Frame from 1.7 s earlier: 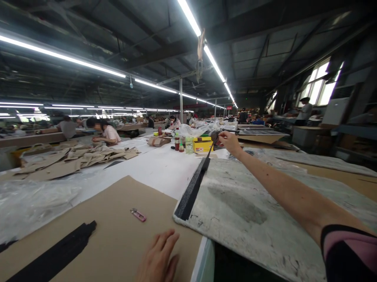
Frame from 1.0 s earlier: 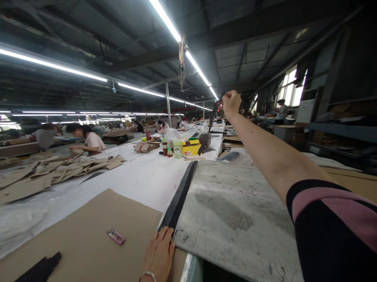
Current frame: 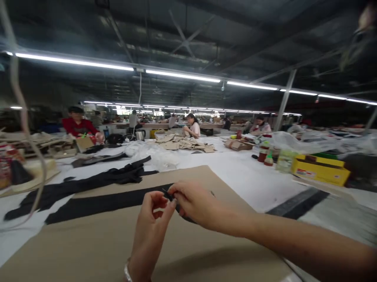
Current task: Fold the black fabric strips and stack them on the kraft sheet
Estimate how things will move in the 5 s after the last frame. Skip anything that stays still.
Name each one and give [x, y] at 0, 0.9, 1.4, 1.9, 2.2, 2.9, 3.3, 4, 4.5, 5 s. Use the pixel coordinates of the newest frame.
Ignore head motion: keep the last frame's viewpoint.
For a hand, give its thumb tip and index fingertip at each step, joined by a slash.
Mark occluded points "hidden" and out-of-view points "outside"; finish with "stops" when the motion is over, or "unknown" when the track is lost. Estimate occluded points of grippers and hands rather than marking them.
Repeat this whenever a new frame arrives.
black fabric strip: [187, 217] [137, 276] [133, 280] [151, 267] [160, 260] [141, 271] [135, 269] [134, 268] [130, 270] [125, 272]
left hand: [174, 201]/[165, 198] [58, 270]/[61, 260] unknown
right hand: [179, 197]/[170, 203] outside/[99, 272] [211, 247]/[207, 239] [199, 223]/[196, 223] outside/[80, 275] outside outside outside outside outside

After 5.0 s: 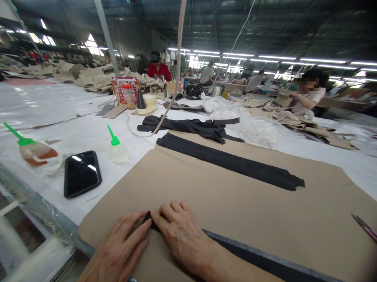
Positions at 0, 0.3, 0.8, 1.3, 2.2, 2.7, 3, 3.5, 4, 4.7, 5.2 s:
black fabric strip: [253, 256] [251, 254] [268, 262] [273, 262] [271, 265] [274, 268] [277, 269] [285, 272] [278, 271] [269, 272] [265, 274]
left hand: [143, 241]/[152, 220] [141, 242]/[152, 219] [139, 234]/[154, 220] [146, 231]/[162, 217] [150, 234]/[174, 222] [145, 233]/[172, 223] [146, 235]/[163, 217] [152, 232]/[157, 214] [202, 257]/[217, 241] [195, 260]/[230, 249] [191, 257]/[230, 251]
right hand: [163, 227]/[152, 217] [163, 226]/[150, 215] [173, 227]/[172, 230] [178, 232]/[176, 231] [208, 248]/[201, 243] [231, 258]/[221, 250] [231, 258]/[221, 252] [233, 259]/[226, 257] [238, 262]/[239, 265] [273, 280]/[269, 280] outside

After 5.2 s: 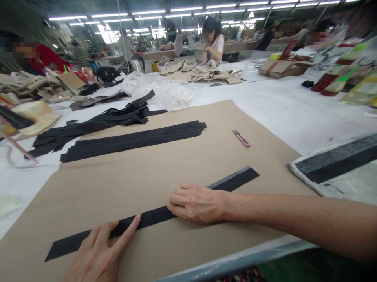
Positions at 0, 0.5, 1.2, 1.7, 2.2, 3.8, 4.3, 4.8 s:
black fabric strip: [165, 213] [173, 212] [186, 207] [192, 206] [204, 205] [214, 202] [222, 200] [221, 199]
left hand: [104, 248]/[136, 217] [121, 231]/[141, 208] [175, 218]/[184, 201] [173, 219]/[194, 199] unknown
right hand: [177, 212]/[178, 211] [197, 205]/[195, 205] [204, 202]/[204, 201] [218, 201]/[217, 200] [229, 196]/[224, 196] [260, 191]/[255, 190] [274, 188]/[266, 186] [286, 182]/[271, 176]

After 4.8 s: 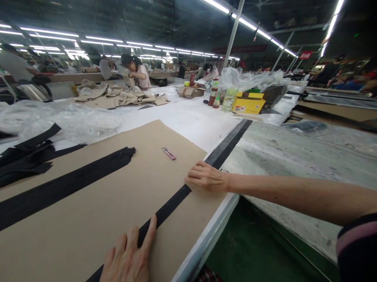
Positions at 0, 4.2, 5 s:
left hand: [129, 251]/[153, 217] [185, 196]/[192, 188] [213, 178]/[217, 172]
right hand: [192, 183]/[183, 183] [222, 169]/[217, 166] [234, 154]/[232, 153]

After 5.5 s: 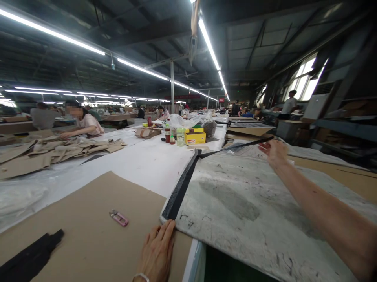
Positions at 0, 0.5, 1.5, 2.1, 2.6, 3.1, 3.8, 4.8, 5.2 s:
black fabric strip: [231, 147] [223, 166] outside hidden hidden hidden hidden hidden hidden

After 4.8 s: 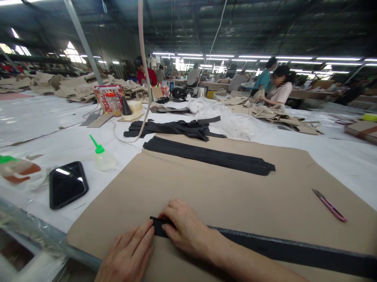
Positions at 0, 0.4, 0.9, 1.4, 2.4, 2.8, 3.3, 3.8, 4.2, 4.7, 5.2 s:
black fabric strip: [262, 247] [257, 245] [249, 242] [248, 241] [261, 242] [262, 244] [260, 246] [261, 248] [253, 248] [269, 254] [272, 254]
left hand: [147, 248]/[154, 229] [149, 247]/[155, 228] [144, 249]/[151, 228] [141, 245]/[153, 227] [147, 236]/[168, 222] [141, 235]/[168, 223] [141, 236]/[168, 225] [167, 237]/[187, 223] [204, 250]/[226, 237] unknown
right hand: [167, 225]/[159, 223] [167, 226]/[157, 226] [166, 229]/[158, 226] [168, 228]/[155, 219] [189, 234]/[188, 233] [202, 238]/[199, 236] [227, 244]/[223, 245] [247, 248]/[241, 248] [251, 252]/[250, 252] [285, 259]/[282, 260] [289, 258]/[285, 258]

